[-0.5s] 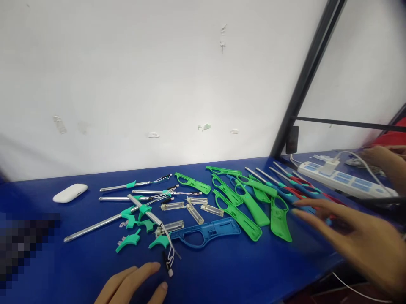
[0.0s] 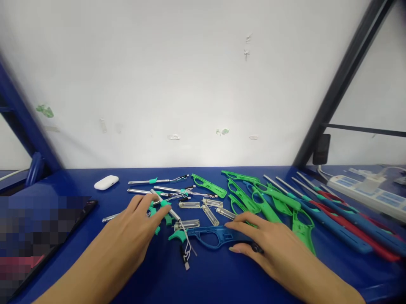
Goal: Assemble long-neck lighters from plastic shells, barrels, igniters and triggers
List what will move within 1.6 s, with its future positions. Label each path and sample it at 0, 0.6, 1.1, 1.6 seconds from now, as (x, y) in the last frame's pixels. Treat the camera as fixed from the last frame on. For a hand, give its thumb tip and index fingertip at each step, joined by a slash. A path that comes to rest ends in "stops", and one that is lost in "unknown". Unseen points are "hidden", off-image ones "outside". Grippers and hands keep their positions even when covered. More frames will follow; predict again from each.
blue plastic lighter shell half: (223, 236) (226, 242) (225, 277) (223, 281)
metal barrel with teal slider and wired igniter: (164, 205) (159, 197) (172, 280) (172, 282)
left hand: (140, 220)/(169, 209) (157, 201)/(164, 200) (177, 281)/(191, 268) (164, 283)/(185, 275)
right hand: (238, 243)/(223, 228) (235, 247)/(226, 234) (245, 279)/(220, 237) (238, 270)/(226, 267)

